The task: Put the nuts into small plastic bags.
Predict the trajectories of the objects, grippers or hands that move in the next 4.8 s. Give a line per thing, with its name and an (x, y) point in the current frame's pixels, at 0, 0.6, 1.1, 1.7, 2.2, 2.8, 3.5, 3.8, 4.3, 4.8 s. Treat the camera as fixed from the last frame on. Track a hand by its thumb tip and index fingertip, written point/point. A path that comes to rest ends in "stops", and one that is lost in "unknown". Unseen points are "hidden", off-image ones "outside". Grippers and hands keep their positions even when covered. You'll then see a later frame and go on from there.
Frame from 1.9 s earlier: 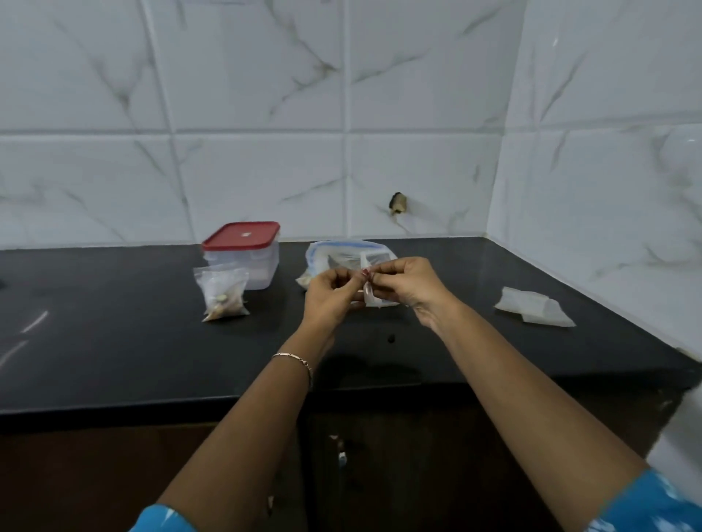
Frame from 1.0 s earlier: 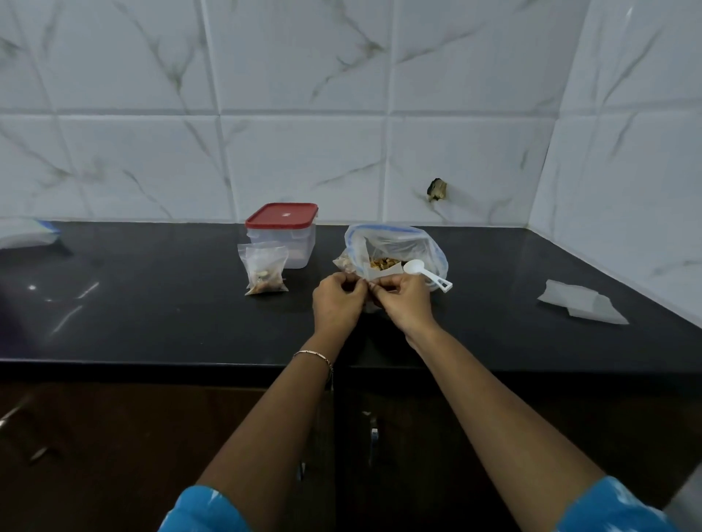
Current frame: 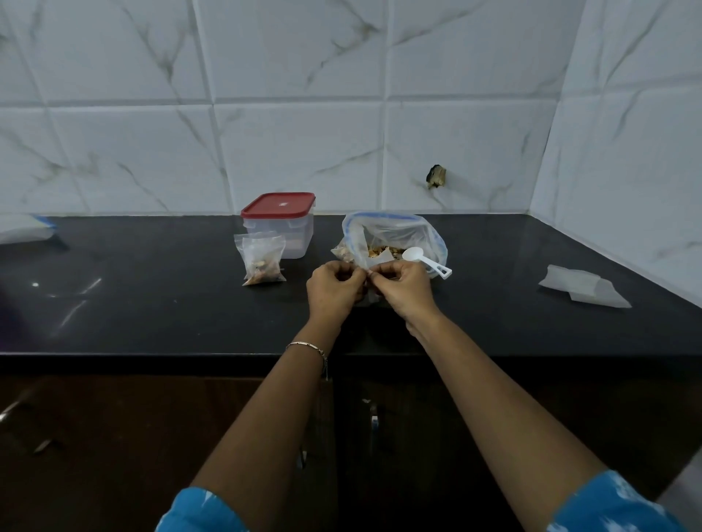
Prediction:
small clear zip bag: (372, 275) (373, 274) (373, 273) (368, 268) (374, 251) (378, 271) (375, 255) (363, 255) (344, 251) (350, 257)
white plastic measuring spoon: (426, 261) (426, 261) (426, 261) (426, 261) hidden hidden (424, 255) (423, 259) (399, 239) (391, 236)
left hand: (363, 270)/(363, 275) (370, 270)/(373, 271) (370, 271)/(371, 275) (356, 263)/(355, 270) (369, 262)/(363, 259) (396, 286)/(370, 244) (394, 264)/(370, 236) (385, 256)/(360, 234) (360, 249)/(342, 233) (366, 255)/(354, 241)
right hand: (367, 274)/(365, 272) (376, 265)/(376, 268) (374, 268)/(371, 269) (387, 271)/(377, 269) (390, 241)/(384, 243) (396, 279)/(384, 263) (433, 240)/(430, 243) (435, 263)/(439, 260) (416, 240)/(411, 241) (402, 243)/(399, 242)

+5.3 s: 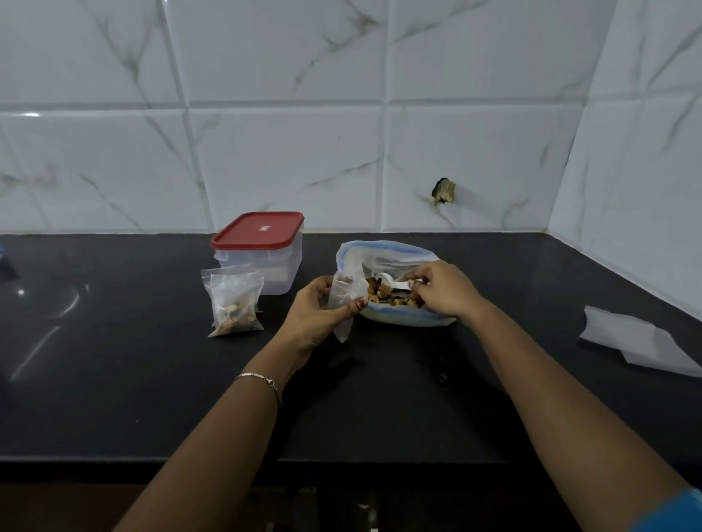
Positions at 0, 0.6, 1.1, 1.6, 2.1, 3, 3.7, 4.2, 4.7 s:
white plastic measuring spoon: (396, 284) (379, 276) (399, 283) (400, 285) (400, 285) (396, 295) (393, 290) (403, 274) (388, 275)
left hand: (365, 303)/(349, 280) (364, 302)/(349, 283) (360, 298)/(345, 280) (364, 299)/(347, 281) (363, 299)/(347, 281) (363, 292)/(350, 275) (368, 289)/(353, 268) (371, 293)/(343, 268) (376, 293)/(350, 272)
right hand: (415, 283)/(398, 280) (393, 286)/(387, 277) (413, 277)/(398, 272) (417, 278)/(400, 275) (419, 278)/(403, 277) (416, 295)/(403, 299) (410, 294)/(408, 300) (423, 279)/(414, 282) (408, 277)/(392, 284)

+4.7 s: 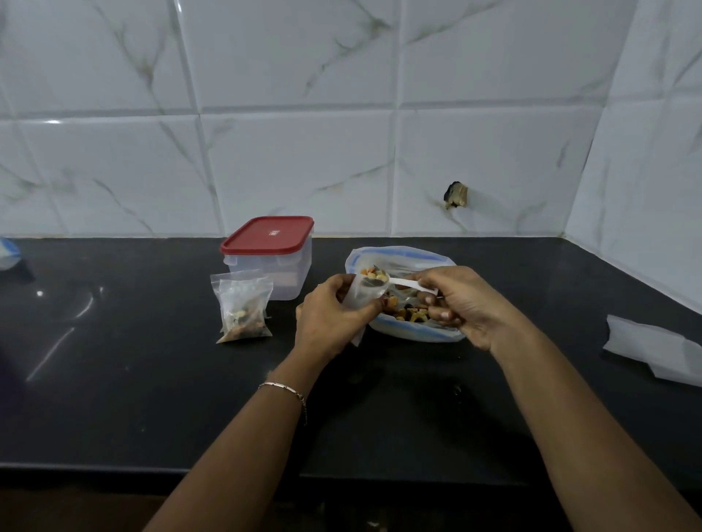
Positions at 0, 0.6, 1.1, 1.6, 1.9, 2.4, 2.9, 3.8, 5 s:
small clear zip bag: (363, 301) (360, 299) (359, 299) (356, 313) (362, 317) (365, 318) (370, 320) (376, 324) (375, 320)
white plastic measuring spoon: (399, 282) (386, 274) (399, 263) (449, 301) (442, 313) (428, 312) (428, 312) (429, 316) (431, 290)
left hand: (387, 301)/(360, 278) (385, 298)/(358, 278) (388, 298)/(356, 280) (376, 319)/(354, 294) (382, 322)/(368, 302) (386, 321)/(372, 301) (391, 319)/(377, 298) (392, 328)/(389, 305) (399, 327)/(379, 302)
right hand: (420, 283)/(404, 291) (399, 275)/(395, 259) (429, 259)/(425, 249) (464, 289)/(455, 281) (459, 293)/(447, 292) (450, 304)/(437, 297) (449, 305)/(438, 300) (447, 323)/(430, 317) (453, 304)/(438, 298)

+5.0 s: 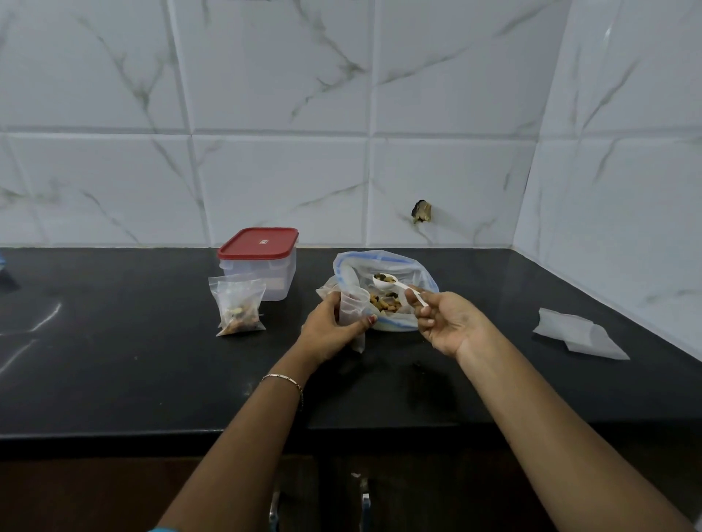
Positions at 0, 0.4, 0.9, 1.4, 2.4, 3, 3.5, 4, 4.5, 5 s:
small clear zip bag: (355, 313) (356, 313) (355, 314) (355, 315) (358, 314) (305, 327) (314, 327) (315, 326) (313, 328) (316, 333)
white plastic measuring spoon: (400, 286) (386, 285) (363, 287) (361, 291) (411, 305) (415, 310) stops
left hand: (375, 317)/(358, 298) (377, 314)/(357, 300) (379, 310)/(353, 297) (376, 313)/(353, 296) (372, 338)/(354, 303) (317, 335)/(315, 318) (289, 310)/(292, 313) (287, 310)/(292, 310) (296, 314)/(300, 313) (300, 321)/(301, 324)
right hand: (418, 297)/(405, 292) (409, 287)/(394, 283) (386, 294)/(371, 279) (393, 304)/(377, 290) (427, 293)/(430, 294) (327, 297)/(327, 301) (328, 296)/(328, 302) (327, 297)/(332, 306) (310, 303)/(311, 298) (300, 314)/(305, 306)

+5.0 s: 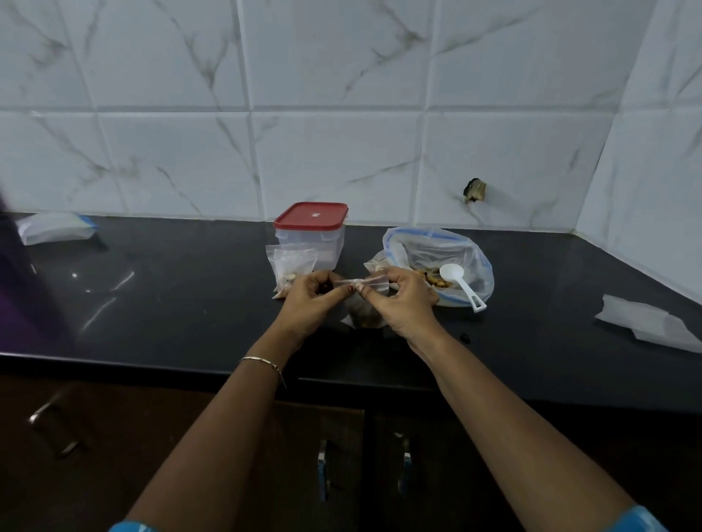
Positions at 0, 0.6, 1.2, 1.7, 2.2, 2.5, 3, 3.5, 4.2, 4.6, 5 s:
small clear zip bag: (364, 302) (357, 299) (293, 278) (297, 279) (289, 278) stops
small clear zip bag: (642, 320) (642, 320) (642, 320) (642, 320) (642, 320) (642, 320) (625, 312) (496, 265) (361, 283) (358, 293) (362, 294)
left hand: (351, 288)/(352, 290) (337, 285)/(343, 285) (278, 261)/(271, 264) (301, 250)/(283, 234) (477, 286)/(481, 285) (528, 307)/(528, 301) (493, 294)/(489, 292) (467, 283)/(448, 259) (355, 288)/(354, 295) (359, 292)/(361, 297) (358, 293)/(358, 294)
right hand: (353, 280)/(356, 273) (366, 277)/(377, 281) (370, 290)/(373, 293) (383, 274)/(385, 275) (581, 306)/(591, 285) (622, 322)/(640, 311) (621, 313)/(617, 321) (533, 235)/(522, 242) (360, 296)/(360, 280) (357, 300)/(362, 292) (363, 297)/(361, 292)

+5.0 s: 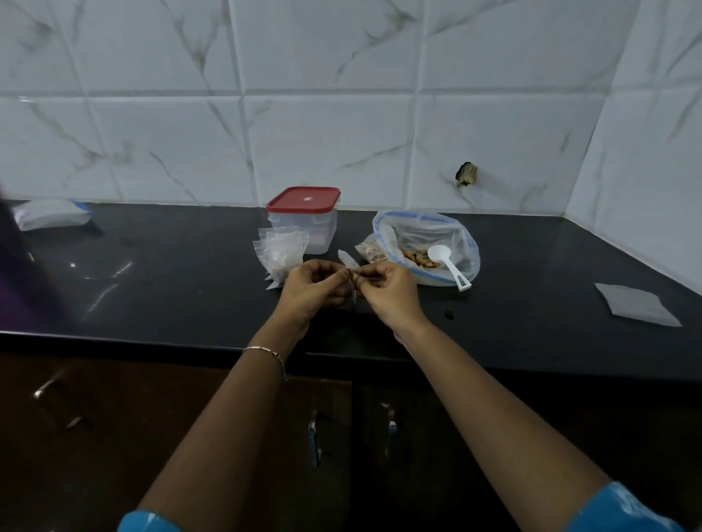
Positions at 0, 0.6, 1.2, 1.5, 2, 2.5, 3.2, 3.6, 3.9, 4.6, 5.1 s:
small clear zip bag: (350, 273) (347, 274) (344, 275) (348, 268) (363, 263) (385, 260) (388, 247) (379, 233) (384, 237) (385, 244) (384, 247)
white plastic measuring spoon: (449, 263) (449, 263) (449, 263) (449, 263) (449, 263) (445, 253) (441, 231) (412, 241) (412, 240) (412, 237) (414, 255)
left hand: (347, 272)/(347, 274) (343, 270)/(341, 272) (331, 268)/(328, 277) (343, 271)/(337, 279) (376, 293)/(351, 230) (389, 276)/(377, 246) (398, 247)/(382, 236) (389, 232)/(378, 226) (391, 235)/(391, 239) (391, 246)/(386, 239) (390, 251)/(383, 240)
right hand: (352, 276)/(350, 272) (354, 273)/(355, 275) (360, 275)/(352, 277) (366, 260)/(365, 259) (362, 276)/(370, 264) (450, 248)/(451, 263) (454, 241)/(451, 244) (427, 237)/(417, 233) (415, 243)/(402, 243) (440, 235)/(426, 238) (439, 250)/(422, 252)

